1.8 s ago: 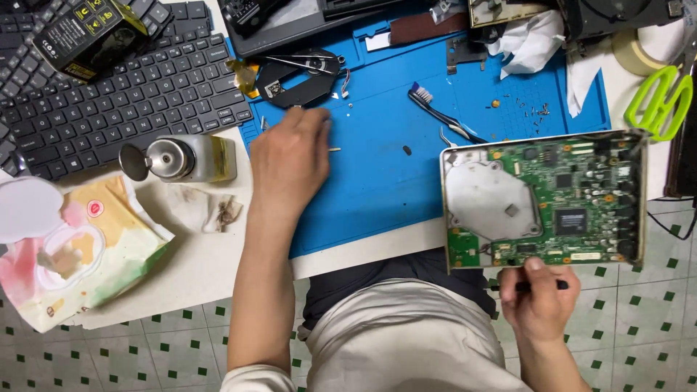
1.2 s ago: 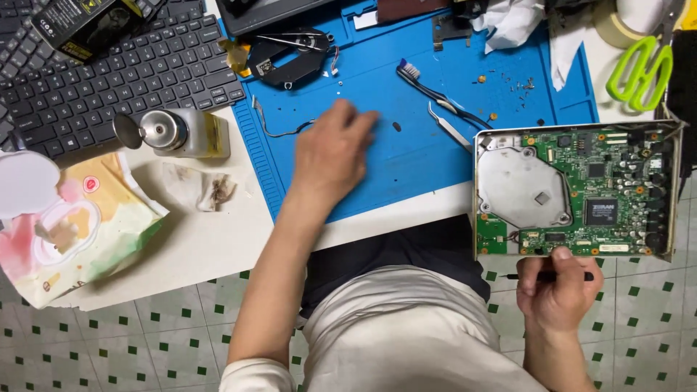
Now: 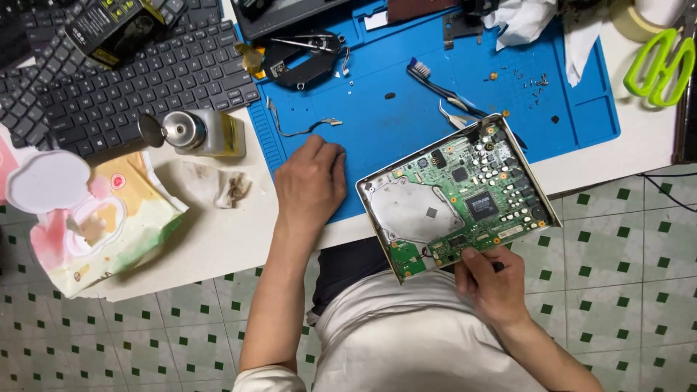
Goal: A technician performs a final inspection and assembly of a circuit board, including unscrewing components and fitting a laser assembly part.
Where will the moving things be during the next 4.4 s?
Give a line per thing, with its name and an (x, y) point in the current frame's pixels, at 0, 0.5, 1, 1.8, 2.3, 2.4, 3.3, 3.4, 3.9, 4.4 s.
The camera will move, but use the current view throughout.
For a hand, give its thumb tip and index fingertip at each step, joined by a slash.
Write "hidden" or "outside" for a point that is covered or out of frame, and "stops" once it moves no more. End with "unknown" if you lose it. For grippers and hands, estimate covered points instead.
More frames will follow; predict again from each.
green circuit board in metal casing: (457, 198) (402, 194) (383, 174) (380, 170) (380, 172) (377, 170) (387, 60) (384, 82) (386, 127) (419, 109)
black screwdriver: (493, 267) (438, 250) (426, 242) hidden hidden hidden hidden (493, 87) (508, 109) (525, 132)
left hand: (339, 154)/(338, 155) (331, 96)/(332, 97) (323, 186)/(326, 180) (387, 223)/(389, 218) (355, 218)/(301, 187) (349, 217)/(296, 184) (345, 107)/(323, 80) (344, 118)/(324, 93) (351, 126)/(328, 95) (368, 161)/(358, 122)
right hand: (466, 249)/(470, 288) (412, 236)/(413, 269) (401, 229)/(392, 253) (425, 239)/(410, 219) (440, 201)/(458, 184) (435, 205)/(456, 187) (450, 76)/(454, 53) (443, 93)/(450, 87) (462, 131)/(472, 115) (479, 128)/(479, 104)

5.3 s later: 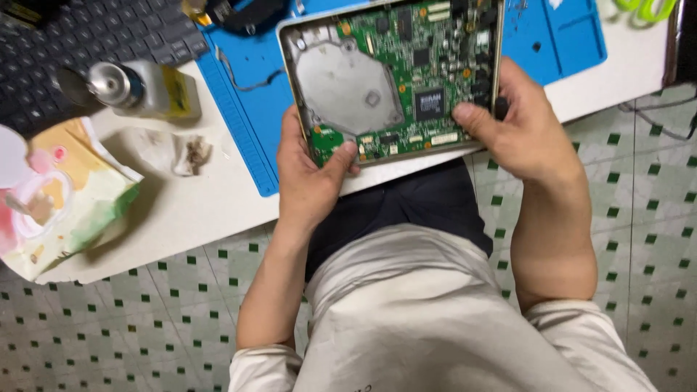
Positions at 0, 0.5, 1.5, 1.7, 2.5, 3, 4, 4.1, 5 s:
green circuit board in metal casing: (392, 82) (409, 114) (428, 90) (431, 90) (449, 110) (465, 103) (412, 106) (397, 116) (368, 144)
black screwdriver: (501, 108) (529, 102) (551, 127) (554, 131) (575, 154) (588, 141) (533, 147) (519, 147) (474, 166)
left hand: (351, 139)/(323, 103) (308, 211)/(295, 216) (373, 204)/(379, 184) (373, 207)/(378, 188) (371, 222)/(368, 224) (362, 214)/(355, 218) (359, 165)/(333, 128) (367, 181)/(332, 139) (349, 203)/(317, 171)
right hand: (458, 104)/(459, 66) (478, 93)/(501, 114) (504, 117)/(509, 109) (507, 120)/(505, 100) (526, 142)/(523, 118) (541, 124)/(539, 97) (487, 139)/(481, 117) (473, 141)/(468, 116) (430, 153)/(427, 136)

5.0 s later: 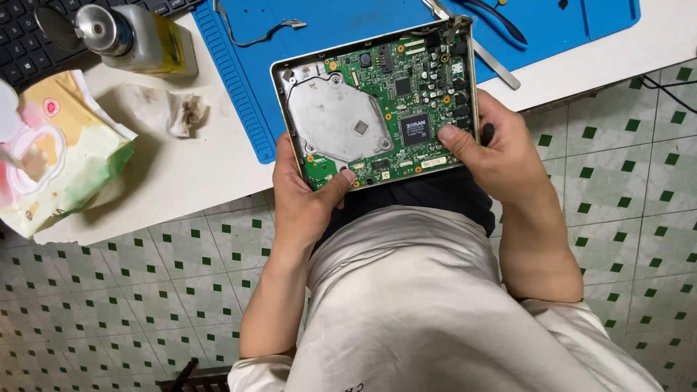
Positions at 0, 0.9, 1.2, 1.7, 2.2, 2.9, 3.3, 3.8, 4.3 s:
green circuit board in metal casing: (376, 107) (374, 99) (375, 98) (372, 91) (372, 90) (374, 95) (376, 96) (375, 101) (373, 103)
black screwdriver: (487, 134) (481, 128) (482, 126) (479, 118) (482, 116) (485, 117) (484, 117) (484, 121) (481, 124)
left hand: (353, 169)/(320, 134) (351, 160)/(320, 126) (352, 161)/(318, 123) (351, 153)/(320, 119) (349, 154)/(319, 117) (349, 157)/(316, 117) (319, 156)/(313, 114) (321, 153)/(313, 112) (320, 157)/(312, 119)
right hand: (441, 118)/(438, 101) (434, 114)/(439, 93) (433, 113)/(438, 92) (434, 106)/(438, 86) (432, 110)/(434, 87) (439, 110)/(444, 91) (434, 105)/(439, 88) (446, 116)/(448, 92) (448, 119)/(452, 96)

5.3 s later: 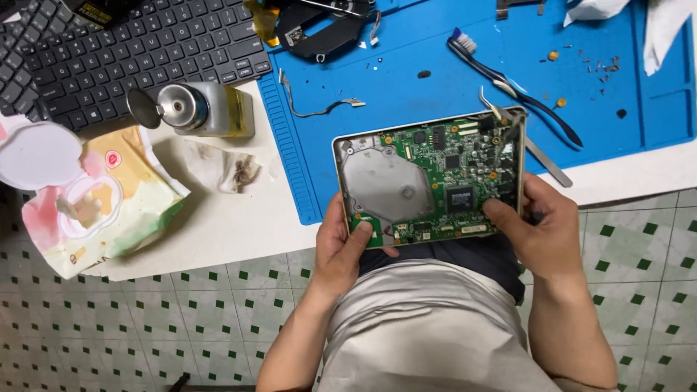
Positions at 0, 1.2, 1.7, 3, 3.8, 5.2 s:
green circuit board in metal casing: (430, 180) (426, 177) (424, 178) (417, 174) (411, 173) (417, 176)
black screwdriver: hidden hidden hidden (523, 202) (519, 199) (465, 234)
black laser assembly with orange ribbon: (321, 28) (321, 28) (321, 28) (321, 28) outside (399, 152)
left hand: (367, 223)/(364, 185) (368, 218)/(365, 180) (367, 218)/(362, 181) (318, 104)/(303, 73) outside (347, 152)/(356, 133)
right hand: (489, 203)/(492, 173) (484, 202)/(487, 172) (484, 201)/(487, 172) (499, 184)/(492, 166) (495, 183)/(496, 161) (428, 218)/(429, 201)

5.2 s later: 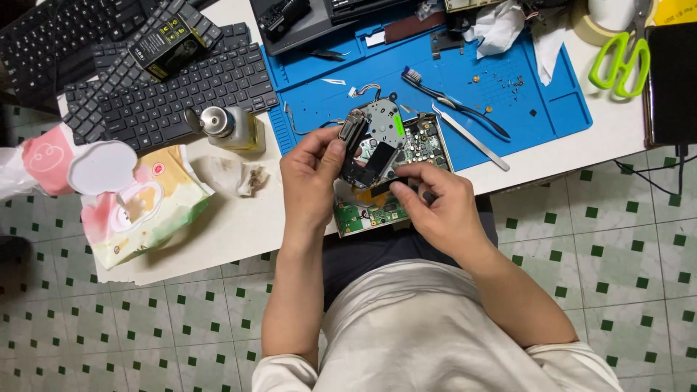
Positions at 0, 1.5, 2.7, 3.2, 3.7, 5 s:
black screwdriver: (425, 194) (442, 203) (429, 169) (408, 162) (463, 138) (411, 182)
black laser assembly with orange ribbon: (372, 144) (381, 183) (358, 170) (350, 164) (387, 140) (360, 176)
left hand: (334, 140)/(340, 129) (382, 218)/(338, 163) (316, 178)/(315, 181) (311, 166)/(311, 171) (341, 147)/(338, 153) (325, 182)/(323, 186)
right hand: (396, 185)/(396, 172) (409, 199)/(400, 179) (392, 169)/(385, 156) (382, 159)/(379, 157) (427, 134)/(427, 132) (392, 173)/(398, 174)

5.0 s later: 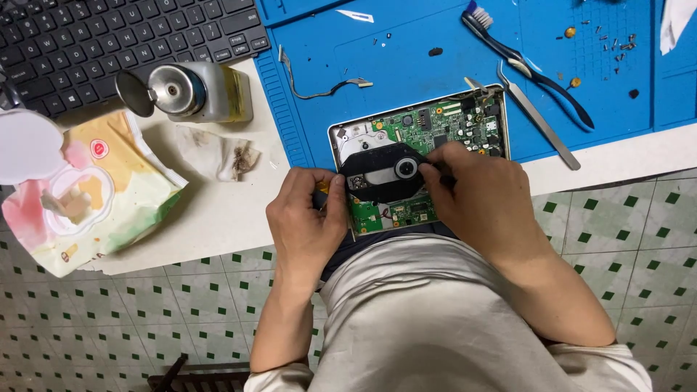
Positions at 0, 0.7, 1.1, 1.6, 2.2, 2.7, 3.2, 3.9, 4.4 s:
black screwdriver: (448, 182) (472, 189) (487, 194) (476, 217) (457, 226) (454, 229) (446, 226) stops
black laser assembly with orange ribbon: (383, 173) (387, 177) (368, 176) (370, 177) (377, 178) (382, 179) (381, 178) (378, 173) (378, 171)
left hand: (336, 179)/(333, 184) (358, 169)/(341, 180) (336, 160)/(309, 140) (343, 162)/(320, 137) (350, 162)/(325, 139) (357, 167)/(333, 145) (360, 165)/(336, 142) (349, 153)/(344, 119) (353, 145)/(350, 116)
right hand: (424, 169)/(430, 168) (436, 185)/(433, 180) (462, 178)/(453, 165) (459, 205)/(450, 188) (442, 215)/(437, 196) (435, 215)/(427, 190) (431, 217)/(417, 190) (430, 214)/(418, 191) (427, 209)/(421, 189)

